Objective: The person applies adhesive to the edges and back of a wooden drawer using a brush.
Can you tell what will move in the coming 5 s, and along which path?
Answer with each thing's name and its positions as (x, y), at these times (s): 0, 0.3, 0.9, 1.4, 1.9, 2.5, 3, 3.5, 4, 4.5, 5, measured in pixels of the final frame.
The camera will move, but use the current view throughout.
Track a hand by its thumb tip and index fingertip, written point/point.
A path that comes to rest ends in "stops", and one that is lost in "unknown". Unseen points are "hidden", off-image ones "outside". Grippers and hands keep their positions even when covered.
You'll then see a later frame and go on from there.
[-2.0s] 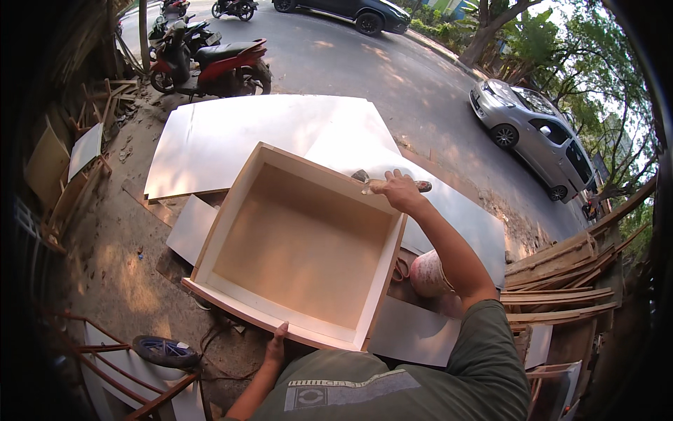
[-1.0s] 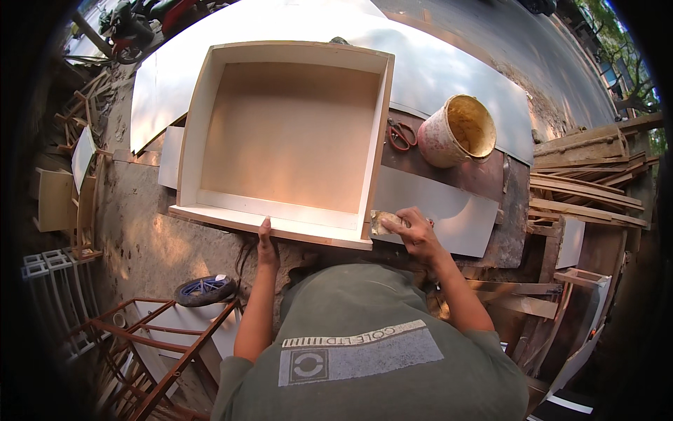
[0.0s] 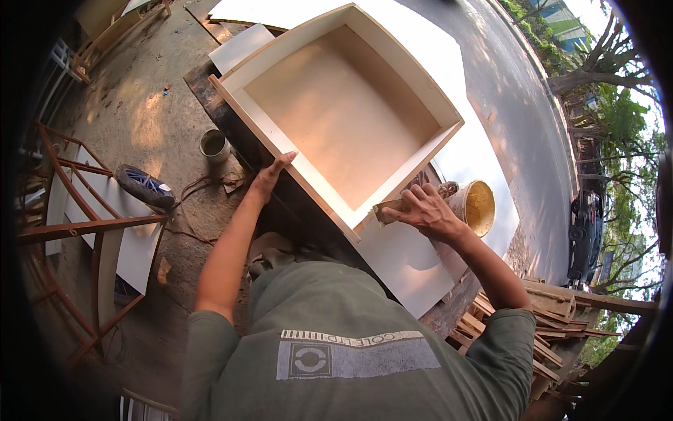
glue-covered putty knife: (410, 204) (405, 205) (395, 211) (406, 170) (420, 155) (394, 166) (367, 163) (431, 222) (371, 258) (371, 234) (387, 273)
left hand: (287, 157)/(294, 155) (288, 156)/(295, 153) (286, 156)/(293, 154) (286, 157)/(293, 154) (285, 157)/(294, 155) (277, 148)/(285, 149) (289, 157)/(298, 154) (280, 154)/(285, 152) (271, 145)/(278, 146) (267, 142)/(275, 143) (266, 143)/(271, 144)
right hand: (408, 216)/(380, 213) (405, 214)/(380, 213) (396, 220)/(371, 220) (400, 186)/(393, 194) (415, 180)/(414, 185) (379, 194)/(381, 196) (375, 188)/(379, 190) (441, 227)/(423, 216) (372, 271)/(373, 251) (377, 250)/(371, 234) (386, 282)/(387, 263)

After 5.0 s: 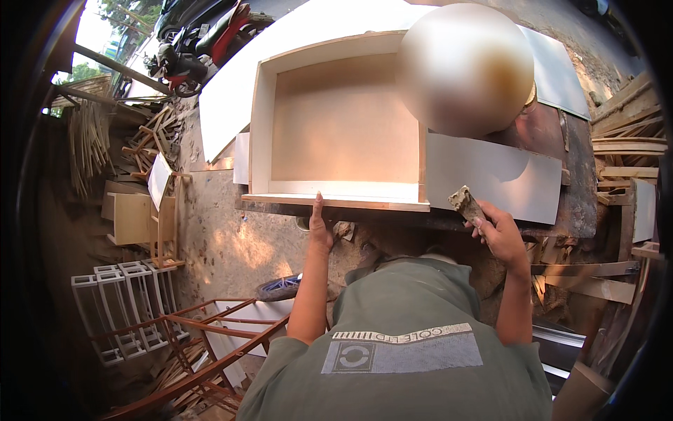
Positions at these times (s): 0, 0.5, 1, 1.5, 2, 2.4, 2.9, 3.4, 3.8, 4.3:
glue-covered putty knife: (473, 213) (434, 221) (430, 210) (472, 234) (436, 250) (434, 229) (434, 228) (434, 222) (446, 244) (453, 240)
left hand: (314, 198)/(323, 193) (283, 192)/(293, 189) (283, 192)/(293, 186) (279, 196)/(292, 188) (271, 196)/(290, 182) (269, 195)/(291, 183) (267, 196)/(286, 183) (270, 197)/(285, 185) stops
right hand: (477, 221)/(467, 203) (433, 228)/(408, 213) (427, 217)/(402, 204) (471, 247)/(463, 220) (433, 244)/(436, 226) (430, 240)/(434, 217) (432, 237)/(431, 215) (431, 235)/(432, 212) (440, 231)/(432, 216) (445, 227)/(433, 219)

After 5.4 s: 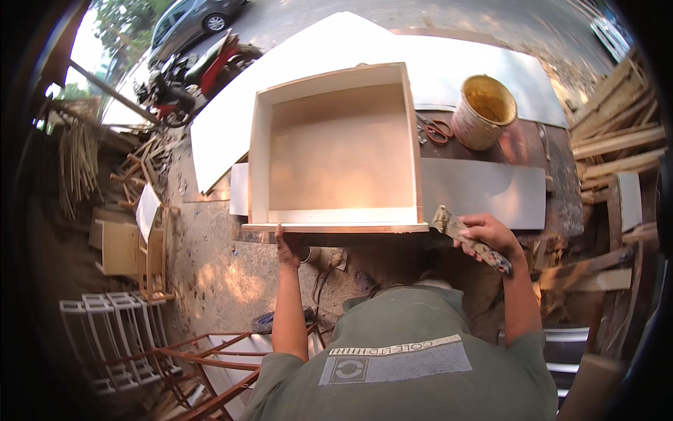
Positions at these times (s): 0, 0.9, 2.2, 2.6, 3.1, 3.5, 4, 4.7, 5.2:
wooden drawer: (336, 154) (307, 164) (309, 167) (306, 165) (304, 165) stops
glue-covered putty knife: (471, 240) (339, 237) (259, 186) (263, 193) (264, 181) (257, 166) (238, 183) (225, 166) (236, 187)
left hand: (279, 227)/(291, 218) (272, 216)/(262, 215) (275, 222)/(268, 215) (275, 222)/(267, 215) (273, 222)/(267, 215) (273, 223)/(267, 215) (277, 222)/(270, 220) (268, 254)/(272, 250) (273, 261)/(270, 261)
right hand: (465, 233)/(450, 226) (339, 240)/(324, 225) (265, 181)/(254, 206) (277, 185)/(255, 196) (272, 187)/(261, 202) (263, 174)/(261, 186) (243, 190)/(251, 196) (228, 162)/(236, 183) (238, 185)/(248, 203)

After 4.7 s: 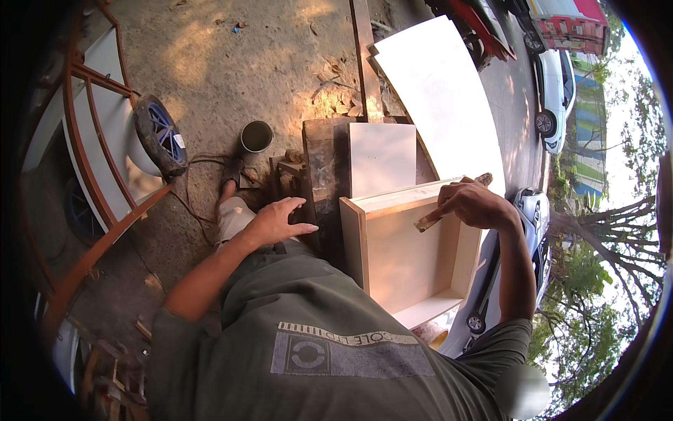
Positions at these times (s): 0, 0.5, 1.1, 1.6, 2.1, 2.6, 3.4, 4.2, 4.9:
glue-covered putty knife: (452, 204) (409, 180) (437, 178) (384, 181) (383, 186) (376, 184) (379, 177) (348, 164) (445, 192)
left hand: (314, 230)/(302, 201) (289, 210)/(276, 185) (292, 208)/(282, 186) (370, 251)/(328, 255) (371, 249)/(336, 252) (371, 248)/(338, 250) (371, 248)/(343, 249) (374, 243)/(346, 250) (351, 285)/(326, 269)
right hand: (455, 207)/(429, 218) (412, 187)/(387, 200) (433, 186)/(414, 193) (387, 183)/(363, 189) (389, 186)/(360, 196) (383, 185)/(354, 195) (371, 183)/(357, 189) (340, 205)/(339, 195) (424, 215)/(410, 209)

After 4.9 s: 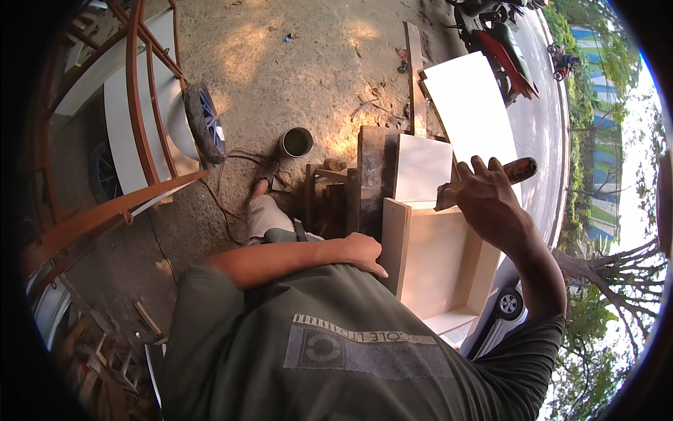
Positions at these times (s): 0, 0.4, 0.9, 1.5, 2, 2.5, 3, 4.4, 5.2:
wooden drawer: (440, 263) (470, 275) (462, 290) (476, 326) (498, 297) (508, 292) (505, 291) (509, 287) (516, 298)
glue-covered putty knife: (484, 183) (458, 307) (434, 375) outside (382, 413) (471, 407) (518, 382) (479, 391) (490, 386)
left hand: (385, 278)/(361, 263) (387, 298)/(397, 284) (383, 289)/(389, 285) (470, 309)/(484, 283) (531, 299)/(530, 271) (538, 301)/(537, 272) (538, 299)/(539, 273) (544, 294)/(543, 269) (547, 309)/(546, 286)
right hand: (468, 202)/(455, 197) (464, 318)/(457, 300) (425, 383)/(440, 374) outside (383, 414)/(392, 411) (463, 409)/(479, 404) (511, 377)/(510, 372) (481, 392)/(479, 386) (489, 390)/(496, 378)

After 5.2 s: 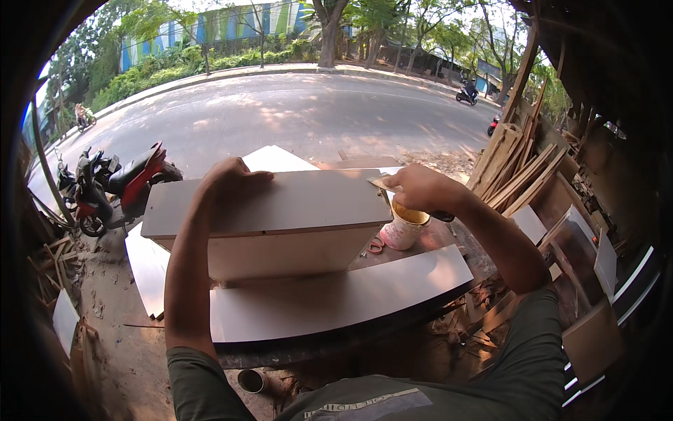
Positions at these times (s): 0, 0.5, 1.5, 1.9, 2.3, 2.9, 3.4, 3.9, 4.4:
glue-covered putty knife: (400, 194) (410, 200) (405, 212) (388, 185) (402, 181) (409, 182) (423, 226) (415, 199) (409, 207)
right hand: (403, 198)/(389, 186) (417, 210)/(401, 192) (418, 221)/(403, 211) (402, 197)/(388, 186) (412, 191)/(401, 179) (409, 189)/(396, 178) (431, 234)/(416, 219) (428, 208)/(408, 194) (426, 221)/(407, 205)

